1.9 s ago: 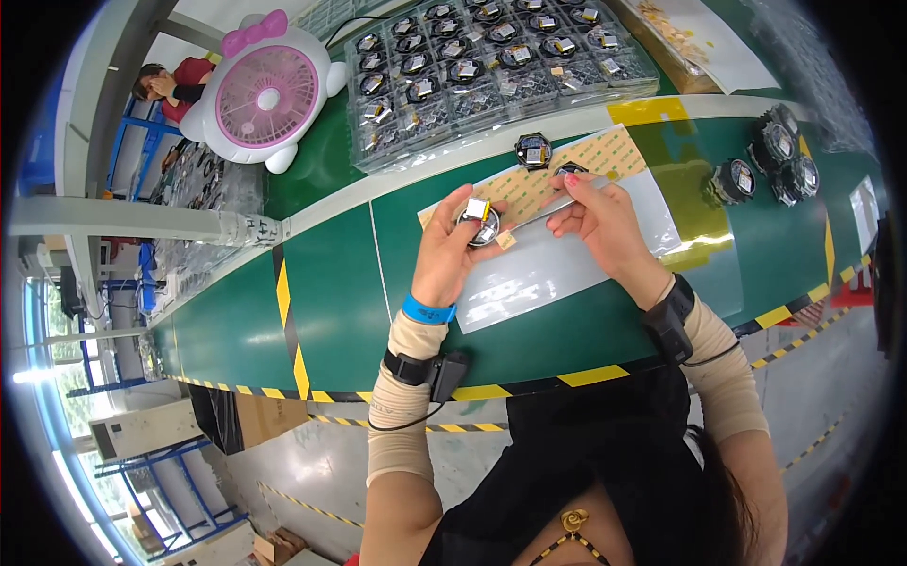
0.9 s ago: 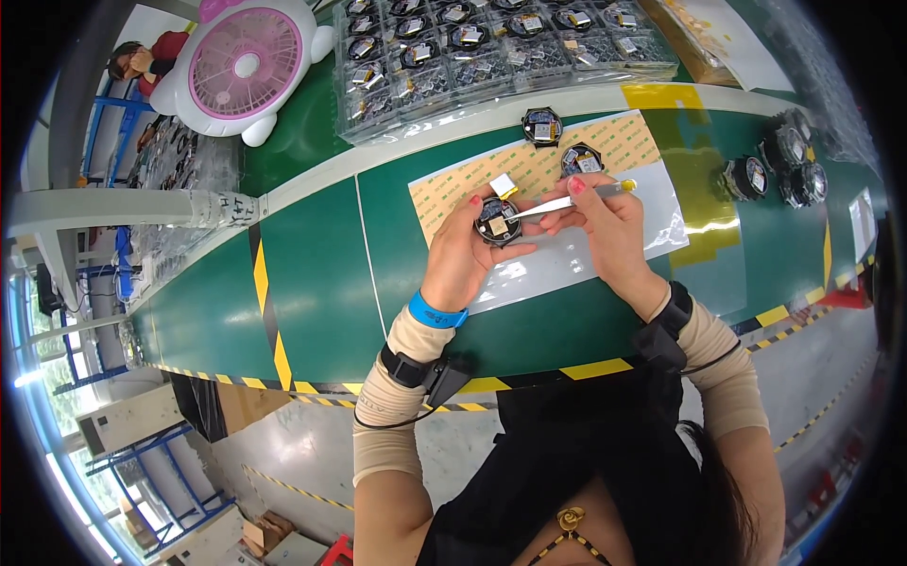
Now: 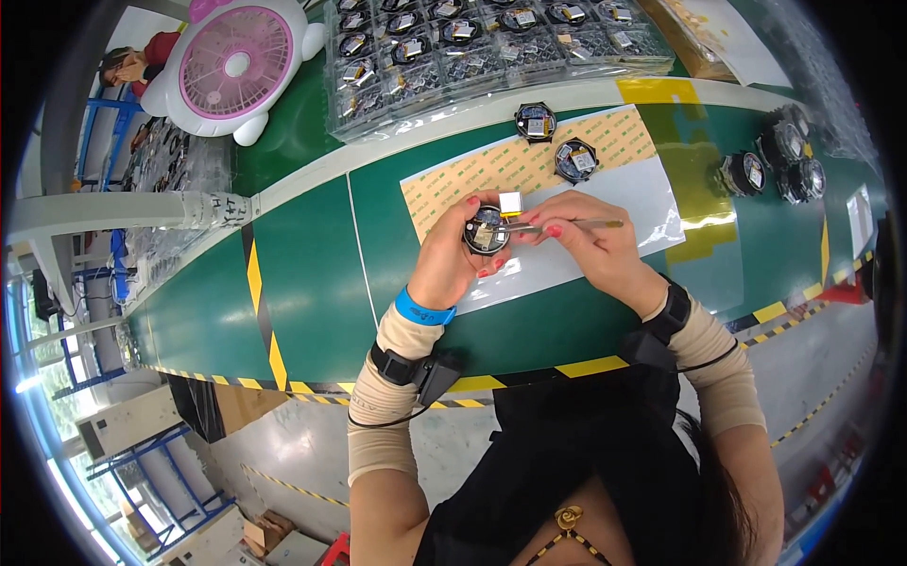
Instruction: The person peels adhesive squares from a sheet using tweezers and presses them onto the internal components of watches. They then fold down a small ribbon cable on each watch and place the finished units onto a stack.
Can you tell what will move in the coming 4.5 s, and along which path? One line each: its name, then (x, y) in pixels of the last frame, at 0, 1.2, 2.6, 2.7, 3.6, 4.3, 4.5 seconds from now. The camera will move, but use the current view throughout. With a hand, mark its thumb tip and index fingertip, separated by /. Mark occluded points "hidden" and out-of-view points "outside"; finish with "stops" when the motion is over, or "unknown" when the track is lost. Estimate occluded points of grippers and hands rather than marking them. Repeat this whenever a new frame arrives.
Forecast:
metal tweezers: (564, 225) (728, 75) (524, 261) (524, 260) hidden hidden hidden
black open-backed watch: (486, 232) (493, 221) (479, 213) (479, 213) (511, 218) stops
left hand: (471, 203)/(504, 200) (474, 202)/(501, 183) (472, 202)/(471, 184) (471, 202)/(470, 183) (498, 216)/(519, 185) (487, 230)/(507, 194) (485, 222)/(503, 185)
right hand: (545, 233)/(535, 224) (750, 93)/(737, 77) (517, 229)/(498, 221) (517, 228)/(498, 221) (520, 214)/(519, 194) (519, 225)/(521, 209) (515, 228)/(518, 205)

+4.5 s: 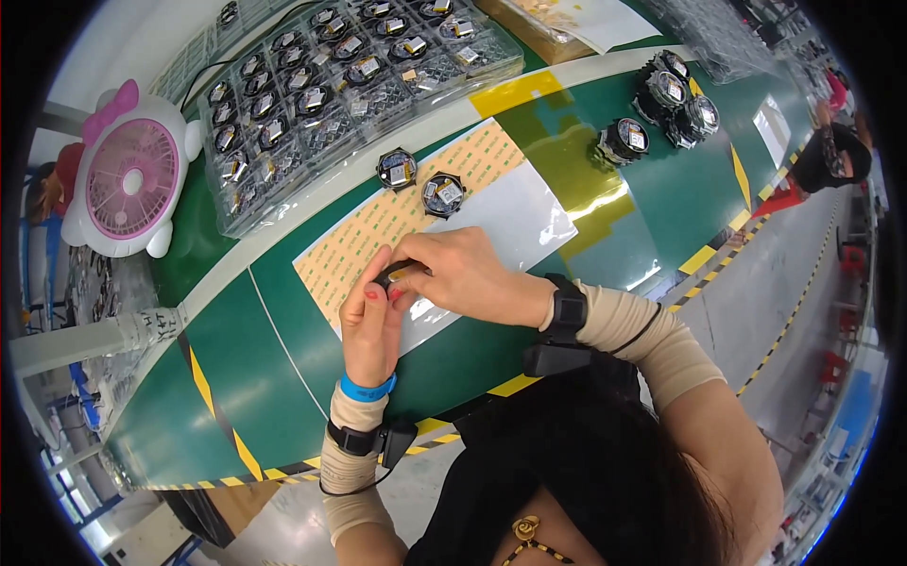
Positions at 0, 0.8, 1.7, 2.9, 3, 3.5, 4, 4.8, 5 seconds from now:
metal tweezers: hidden hidden (413, 227) (427, 292) (427, 290) (425, 295) (433, 236) (448, 258) (450, 257)
black open-backed watch: (401, 275) (628, 134) stops
black open-backed watch: (397, 170) (397, 170) (397, 170) (391, 241) (396, 247) (398, 259) (382, 264) stops
tan adhesive square: hidden hidden (342, 269) (403, 347) (407, 354) (403, 354) (379, 274) stops
left hand: (370, 284)/(380, 242) (376, 274)/(402, 248) (344, 317)/(338, 296) (408, 249)/(412, 218) (407, 255)/(408, 219) (393, 270)/(403, 230) (337, 250)/(391, 235) (369, 261)/(385, 236) (354, 258)/(384, 236)
right hand: (403, 279)/(398, 257) (627, 139)/(635, 120) (420, 207)/(401, 208) (424, 252)/(418, 270) (424, 251)/(419, 271) (419, 255)/(413, 275) (443, 205)/(425, 214) (444, 255)/(428, 248) (440, 264)/(426, 253)

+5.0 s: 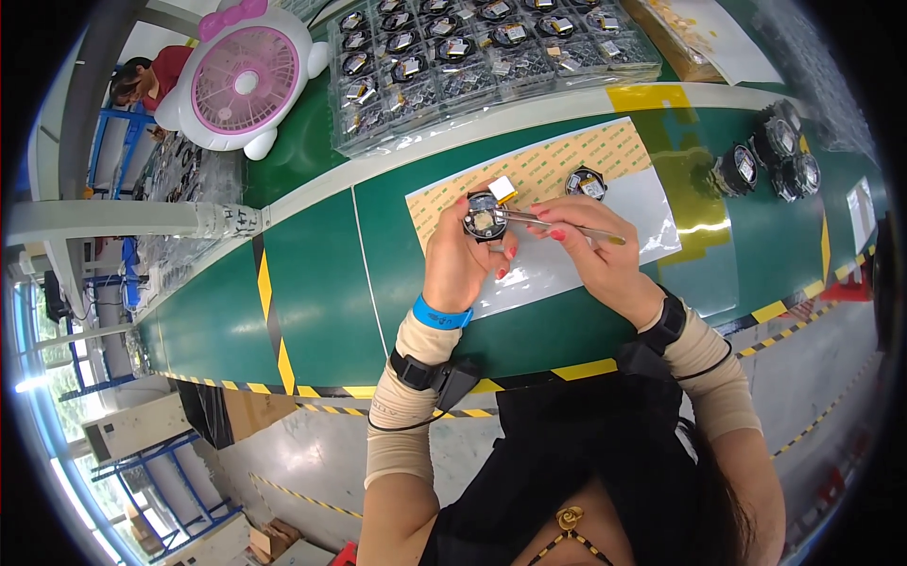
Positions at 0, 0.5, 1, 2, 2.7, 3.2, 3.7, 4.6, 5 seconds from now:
metal tweezers: (564, 226) (555, 222) (551, 233) (683, 102) (570, 202) (698, 34) (727, 77) (548, 255) (547, 273)
black open-backed watch: (485, 218) (486, 217) (481, 214) (496, 211) (493, 208) (491, 207) (504, 218) (502, 223) (497, 225)
tan adhesive square: (482, 221) (485, 220) (481, 218) (496, 215) (493, 211) outside hidden hidden hidden
left hand: (466, 203)/(499, 191) (458, 199)/(504, 195) (457, 197)/(502, 191) (472, 199)/(506, 183) (466, 195)/(501, 180) (467, 202)/(500, 182) (486, 205)/(512, 192) (490, 209)/(497, 196) (490, 214)/(488, 202)
right hand: (553, 230)/(542, 216) (551, 222)/(534, 210) (551, 228)/(534, 215) (701, 87)/(676, 74) (563, 202)/(550, 189) (717, 43)/(707, 30) (739, 77)/(735, 77) (537, 222)/(522, 208) (530, 240)/(516, 224)

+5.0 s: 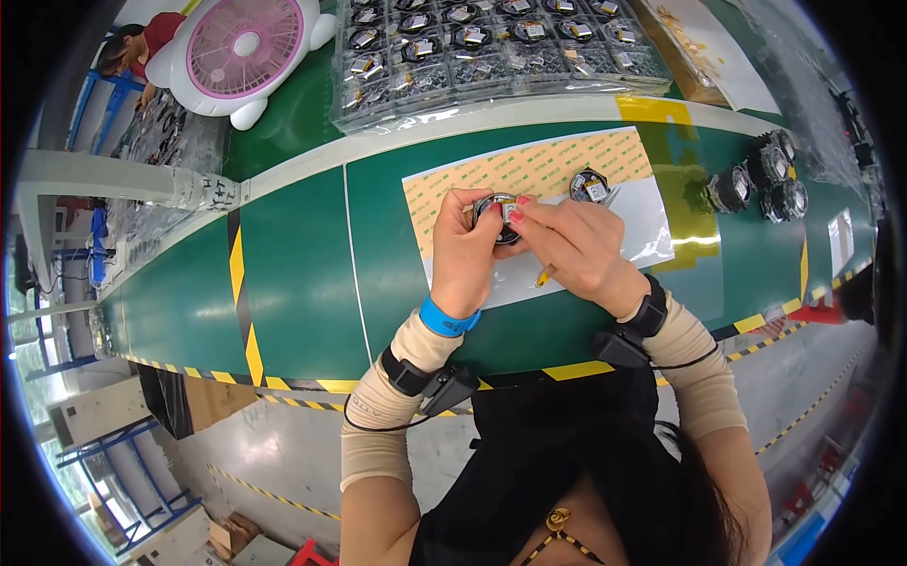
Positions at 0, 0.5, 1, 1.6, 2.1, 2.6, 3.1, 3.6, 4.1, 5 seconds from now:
metal tweezers: (550, 270) (551, 272) (551, 272) (544, 267) (547, 274) (547, 272) (568, 243) (558, 231) (568, 202) hidden
black open-backed watch: (500, 218) (497, 217) (499, 216) (491, 218) (498, 218) (500, 216) (511, 206) (508, 205) (512, 211) (524, 216)
left hand: (493, 206)/(492, 194) (490, 201)/(491, 192) (490, 207)/(494, 188) (482, 203)/(488, 190) (487, 206)/(491, 189) (489, 215)/(495, 184) (502, 212)/(511, 172) (509, 215)/(517, 177) (508, 213)/(522, 186) (502, 226)/(520, 197)
right hand: (533, 236)/(524, 218) (535, 236)/(526, 220) (535, 236)/(525, 219) (531, 235)/(521, 212) (536, 229)/(519, 212) (526, 230)/(515, 217) (529, 211)/(542, 196) (527, 209)/(536, 201) (527, 221)/(528, 198) (533, 226)/(524, 203)

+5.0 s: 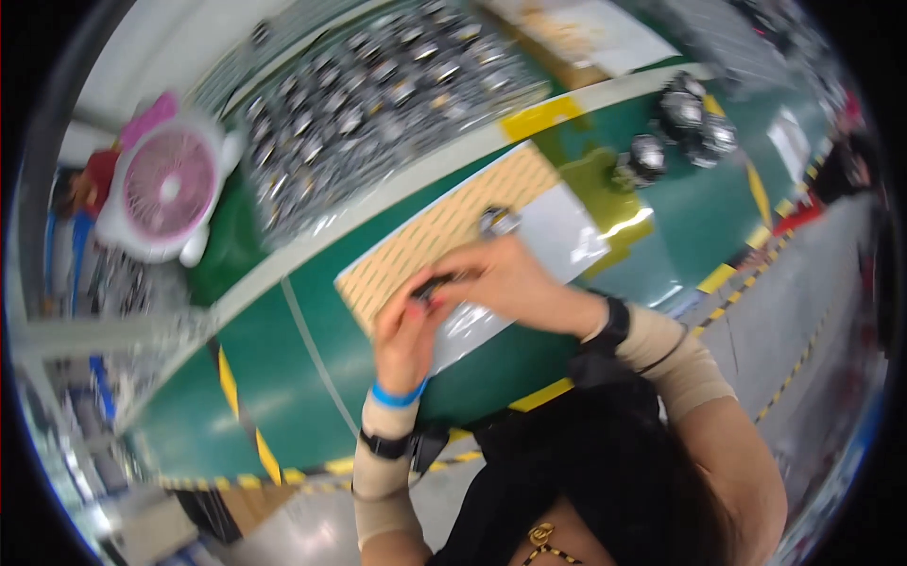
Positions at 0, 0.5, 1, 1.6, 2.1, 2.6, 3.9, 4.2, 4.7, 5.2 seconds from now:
metal tweezers: hidden hidden hidden hidden hidden hidden (539, 171) (528, 201) (461, 274) (468, 294)
black open-backed watch: (431, 286) (418, 283) (418, 286) (403, 287) (618, 163) (646, 156) stops
black open-backed watch: (499, 224) (499, 224) (499, 224) (499, 224) (499, 224) (499, 224) (493, 230) (461, 239) (424, 281) (372, 287)
tan adhesive square: hidden hidden hidden hidden hidden hidden (489, 171) (480, 218) (419, 326) (431, 355)
sheet of adhesive squares: (476, 255) (476, 255) (476, 255) (476, 255) (476, 255) (476, 255) (476, 255) (476, 255) (476, 255) (455, 270)
left hand: (413, 303)/(424, 268) (404, 294)/(402, 258) (403, 298)/(404, 264) (392, 302)/(388, 262) (432, 291)/(442, 259) (405, 276)/(421, 252) (472, 234)/(459, 211) (472, 216)/(461, 211) (420, 288)/(412, 249) (367, 284)/(361, 266)
right hand: (442, 292)/(428, 273) (430, 290)/(423, 279) (433, 295)/(431, 278) (429, 291)/(428, 272) (604, 187)/(625, 160) (660, 154)/(658, 146) (564, 167)/(543, 157) (556, 183)/(535, 179) (476, 246)/(455, 250) (476, 269)/(455, 275)

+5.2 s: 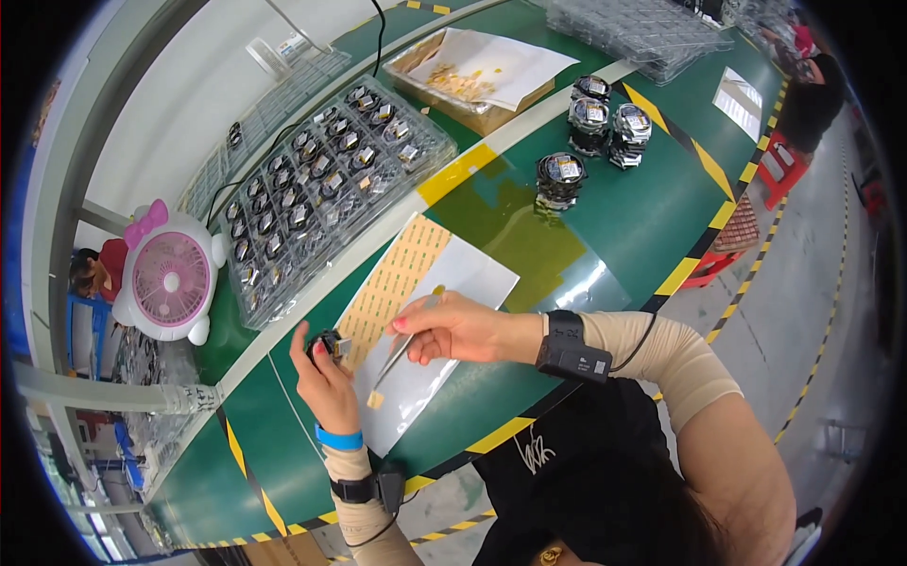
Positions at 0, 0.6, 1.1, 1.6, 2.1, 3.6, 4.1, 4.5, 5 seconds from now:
metal tweezers: (404, 344) (423, 284) (423, 296) (423, 310) (425, 323) (492, 108) (399, 334) (424, 358) (420, 375)
black open-backed watch: (326, 347) (386, 349) (384, 366) (375, 355) (372, 352) (376, 346) (386, 358) (389, 360) (370, 358)
tan adhesive square: (376, 400) (376, 333) (383, 341) (383, 358) (381, 355) hidden hidden hidden hidden
left hand: (328, 346)/(321, 331) (381, 347)/(388, 319) (389, 349)/(398, 330) (353, 341)/(389, 325) (377, 351)/(381, 322) (362, 341)/(381, 315) (388, 344)/(394, 324) (385, 341)/(391, 329) (372, 341)/(371, 332)
right hand: (404, 320)/(392, 329) (427, 264)/(414, 265) (430, 272)/(419, 274) (422, 291)/(415, 293) (420, 319)/(414, 314) (502, 91)/(496, 91) (410, 329)/(382, 329) (412, 338)/(388, 333) (407, 349)/(388, 347)

